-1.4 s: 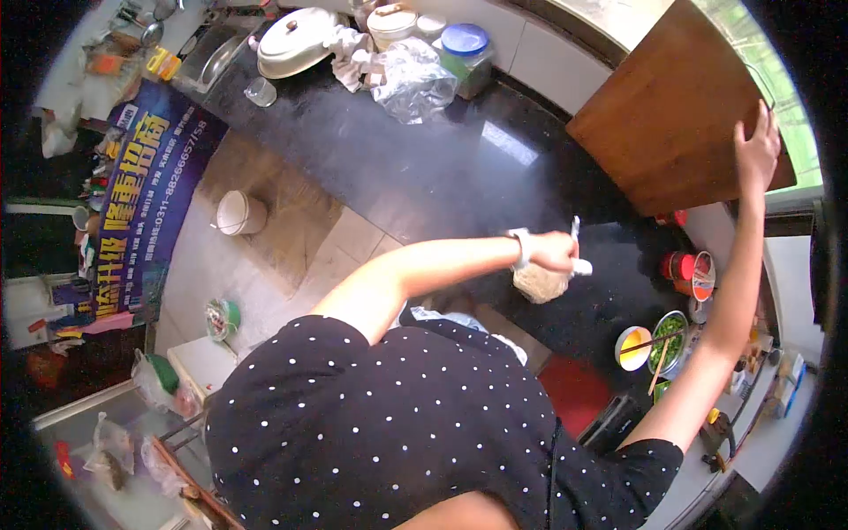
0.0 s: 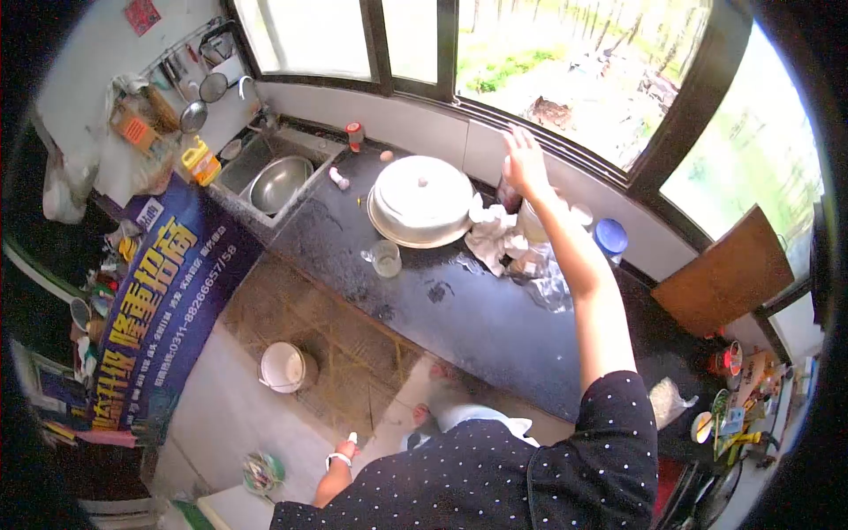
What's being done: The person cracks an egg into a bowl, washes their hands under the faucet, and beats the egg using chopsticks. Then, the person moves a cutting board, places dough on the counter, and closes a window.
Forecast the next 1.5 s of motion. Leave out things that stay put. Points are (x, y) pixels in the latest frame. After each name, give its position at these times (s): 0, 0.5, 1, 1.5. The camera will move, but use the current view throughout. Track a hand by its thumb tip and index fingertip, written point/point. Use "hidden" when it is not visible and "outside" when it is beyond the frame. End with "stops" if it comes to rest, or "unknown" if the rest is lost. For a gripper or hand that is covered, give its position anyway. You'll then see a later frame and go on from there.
dark-framed sliding window pane: (412, 37) (409, 20) (422, 37) (521, 113)
small white tube: (352, 439) (313, 404) (306, 342) (308, 346)
left hand: (354, 439)/(358, 444) (318, 399)/(322, 400) (305, 342)/(308, 343) (308, 347)/(310, 350)
right hand: (510, 158)/(509, 132) (431, 64)/(429, 60) (461, 73)/(455, 65) (563, 115)/(563, 103)

